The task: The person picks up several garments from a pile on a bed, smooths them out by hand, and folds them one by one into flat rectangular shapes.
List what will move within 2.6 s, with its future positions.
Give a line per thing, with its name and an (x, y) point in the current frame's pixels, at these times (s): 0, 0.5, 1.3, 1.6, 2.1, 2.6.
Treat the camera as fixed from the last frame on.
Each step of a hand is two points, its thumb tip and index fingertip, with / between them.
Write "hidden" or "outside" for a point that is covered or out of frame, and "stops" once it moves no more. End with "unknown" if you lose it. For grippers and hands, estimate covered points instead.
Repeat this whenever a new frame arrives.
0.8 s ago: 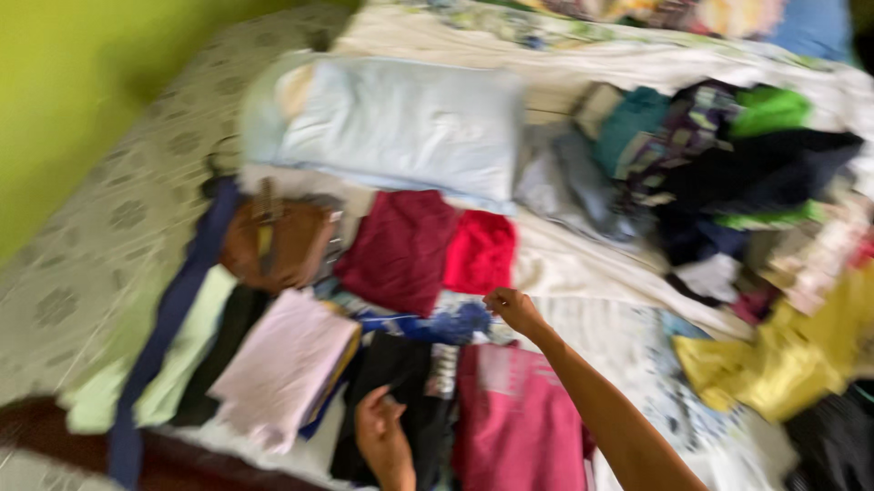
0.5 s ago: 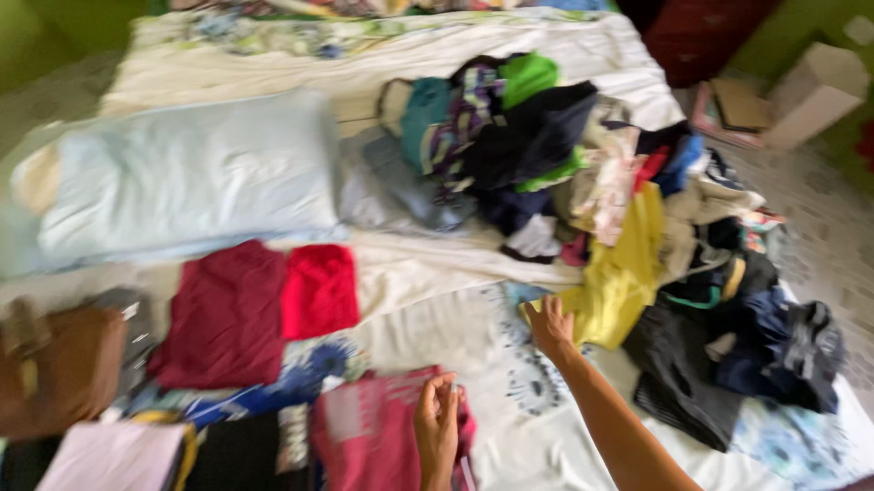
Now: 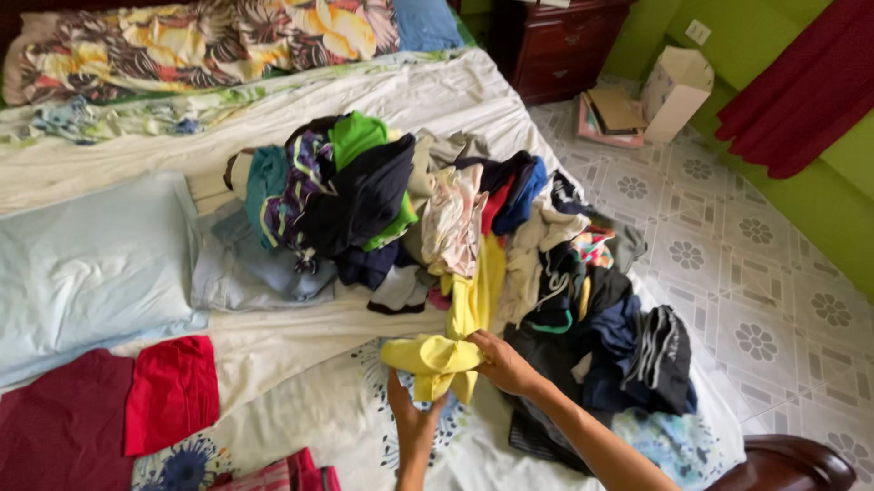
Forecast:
yellow garment: (451, 346) (477, 293) (395, 287) (394, 351) (446, 391) (545, 333)
left hand: (443, 391)/(398, 362) (475, 246)/(463, 219) (285, 134)/(311, 161) (396, 226)/(391, 259) (450, 306)/(406, 225) (552, 290)/(541, 255)
right hand: (473, 367)/(464, 343) (521, 273)/(503, 255) (486, 288)/(490, 258) (425, 272)/(436, 255) (463, 264)/(447, 235) (657, 237)/(615, 205)

